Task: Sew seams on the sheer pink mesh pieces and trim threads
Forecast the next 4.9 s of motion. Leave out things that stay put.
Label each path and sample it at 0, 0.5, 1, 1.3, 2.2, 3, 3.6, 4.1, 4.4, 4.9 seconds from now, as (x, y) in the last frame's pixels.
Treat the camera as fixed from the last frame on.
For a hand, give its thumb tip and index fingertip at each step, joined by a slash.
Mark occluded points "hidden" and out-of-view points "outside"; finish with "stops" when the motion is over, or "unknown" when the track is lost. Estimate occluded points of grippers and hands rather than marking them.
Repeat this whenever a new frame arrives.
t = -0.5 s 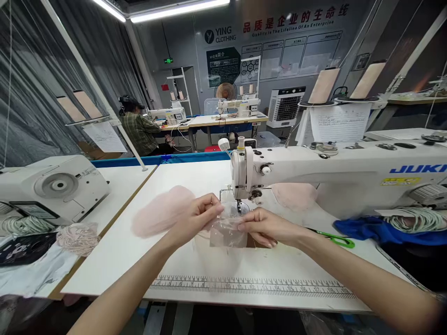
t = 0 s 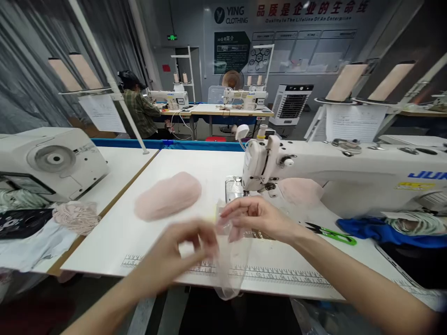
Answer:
sheer pink mesh piece: (230, 253) (167, 210) (172, 193) (175, 194) stops
sheer pink mesh piece: hidden hidden hidden hidden hidden (309, 200) (308, 278) (275, 267) (268, 257) (257, 241)
left hand: (222, 308)/(229, 286) (152, 189)/(155, 198) (167, 176)/(169, 174) (163, 183)/(165, 173) unknown
right hand: (230, 222)/(220, 219) (196, 208)/(190, 178) (194, 178)/(188, 173) (194, 176)/(187, 175) (295, 211)/(279, 207) (311, 189)/(309, 192) (274, 226)/(293, 246) (251, 212)/(272, 241) (255, 210)/(258, 223) (253, 213)/(253, 216)

